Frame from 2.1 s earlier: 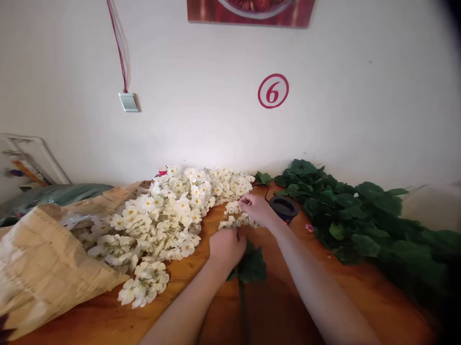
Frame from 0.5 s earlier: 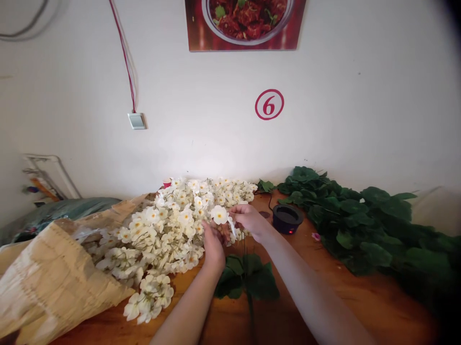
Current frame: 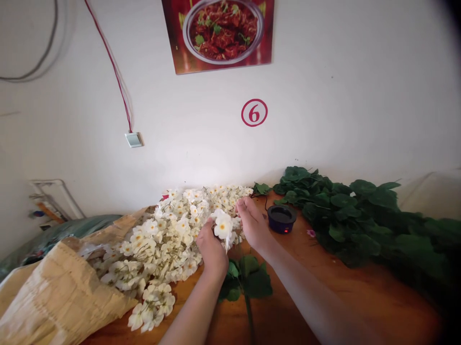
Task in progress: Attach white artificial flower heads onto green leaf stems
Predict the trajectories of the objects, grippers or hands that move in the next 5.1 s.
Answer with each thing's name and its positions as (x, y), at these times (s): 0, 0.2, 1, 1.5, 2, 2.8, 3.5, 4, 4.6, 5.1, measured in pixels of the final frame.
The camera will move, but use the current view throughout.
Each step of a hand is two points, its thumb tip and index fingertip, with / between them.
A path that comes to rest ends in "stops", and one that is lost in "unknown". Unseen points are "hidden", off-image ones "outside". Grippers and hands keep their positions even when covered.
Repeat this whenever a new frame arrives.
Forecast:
white artificial flower cluster: (223, 227) (246, 230) (252, 218) (256, 210) (252, 208) (250, 210) (244, 213) (249, 210) (252, 211) (245, 214)
left hand: (218, 220)/(223, 228) (234, 211)/(230, 230) (238, 195)/(237, 205) (248, 198)/(256, 190) (244, 197)/(249, 189) (238, 199)/(248, 192) (233, 194)/(244, 186) (236, 197)/(230, 181) (243, 199)/(248, 200) (243, 197)/(245, 196)
right hand: (238, 202)/(237, 213) (252, 196)/(255, 213) (250, 192)/(255, 201) (256, 193)/(257, 198) unknown

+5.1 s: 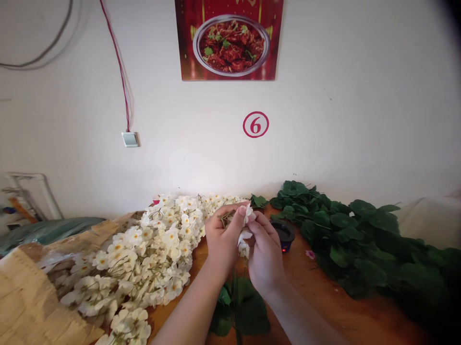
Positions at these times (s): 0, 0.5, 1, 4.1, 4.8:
left hand: (244, 209)/(246, 209) (240, 206)/(245, 208) (236, 208)/(245, 208) (253, 211)/(266, 205) (249, 211)/(258, 214)
right hand: (248, 216)/(245, 225) (243, 222)/(242, 227) (255, 216)/(249, 222) (251, 215)/(236, 214) (250, 212)/(238, 217)

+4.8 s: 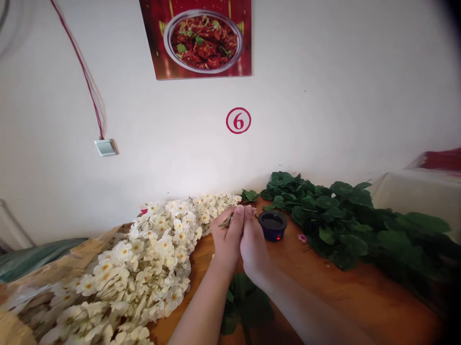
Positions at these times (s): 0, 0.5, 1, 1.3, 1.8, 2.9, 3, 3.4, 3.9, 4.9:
green leaf stem with white blossoms: (243, 300) (243, 300) (247, 291) (246, 290) (246, 291) (235, 281) (235, 282) (234, 288) (240, 301) (241, 304)
white artificial flower cluster: (236, 223) (258, 196) (274, 207) (269, 212) (270, 209) (274, 202) (274, 207) (270, 206) (264, 241) (266, 245)
left hand: (241, 208)/(251, 210) (237, 215)/(237, 192) (232, 251)/(230, 258) (228, 254)/(228, 262) (228, 252)/(226, 266) (230, 255)/(230, 251) (231, 255)/(231, 252) (233, 259)/(232, 253) (246, 271)/(248, 267) (251, 277)/(254, 270)
right hand: (242, 208)/(231, 215) (268, 190)/(265, 211) (274, 201)/(279, 209) (270, 208)/(272, 212) (271, 207)/(271, 211) (275, 195)/(281, 206) (273, 201)/(281, 212) (270, 197)/(282, 210) (265, 232)/(271, 247) (265, 233)/(272, 247)

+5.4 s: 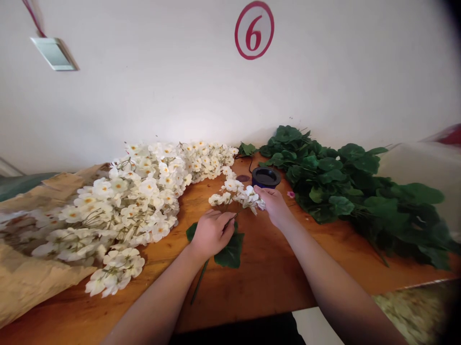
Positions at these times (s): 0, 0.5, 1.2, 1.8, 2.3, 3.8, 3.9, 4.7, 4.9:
white artificial flower cluster: (253, 197) (253, 197) (252, 198) (253, 199) (255, 199) (248, 195) (246, 197) (242, 201) (241, 201)
left hand: (233, 222)/(236, 217) (233, 223)/(237, 218) (232, 222)/(237, 216) (233, 222)/(237, 216) (234, 223)/(238, 217) (232, 219)/(231, 223) (233, 219)/(228, 225) (227, 218)/(225, 226) (226, 219)/(224, 227)
right hand: (255, 187)/(257, 199) (255, 187)/(259, 200) (254, 188)/(258, 201) (254, 188)/(258, 201) (256, 188)/(258, 199) (247, 205)/(248, 209) (245, 205)/(246, 213) (241, 212)/(241, 216) (239, 212)/(238, 214)

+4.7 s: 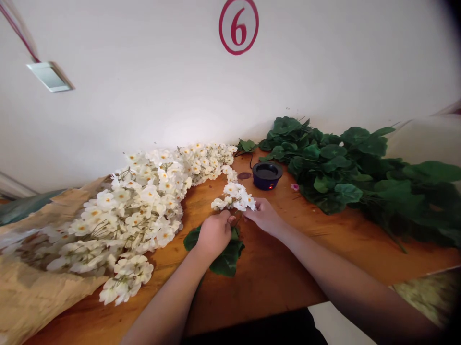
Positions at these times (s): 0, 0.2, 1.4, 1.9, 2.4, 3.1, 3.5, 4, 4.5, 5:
green leaf stem with white blossoms: (221, 247) (220, 248) (213, 235) (206, 227) (210, 224) (212, 225) (213, 228) (218, 244) stops
white artificial flower cluster: (243, 199) (242, 200) (228, 183) hidden hidden hidden hidden hidden hidden hidden
white artificial flower cluster: hidden hidden hidden (220, 170) (223, 168) (235, 162) (228, 168) (232, 159) (275, 145) (266, 157)
left hand: (230, 218)/(228, 226) (229, 219)/(228, 227) (217, 210)/(210, 224) (203, 206)/(201, 218) (206, 204)/(204, 218) (207, 211)/(204, 219) (208, 205)/(202, 207) (219, 171)/(219, 194) (239, 137)/(231, 180) (224, 145)/(231, 176)
right hand: (243, 211)/(244, 214) (241, 211)/(240, 213) (245, 193)/(243, 188) (222, 174)/(220, 174) unknown

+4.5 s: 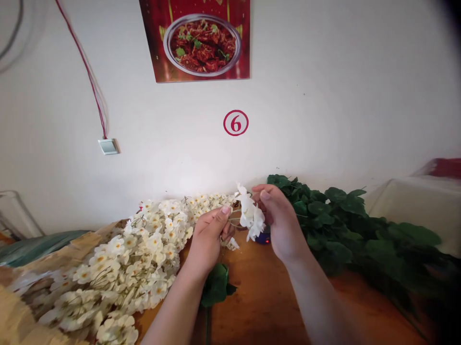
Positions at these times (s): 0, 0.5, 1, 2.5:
white artificial flower cluster: (249, 213) (245, 219) (225, 224) (229, 229)
left hand: (228, 207)/(224, 234) (219, 211)/(225, 230) (206, 212)/(211, 232) (233, 222)/(236, 203)
right hand: (262, 192)/(256, 193) (245, 200)/(246, 209) (234, 208)/(235, 199) (228, 213)/(221, 215)

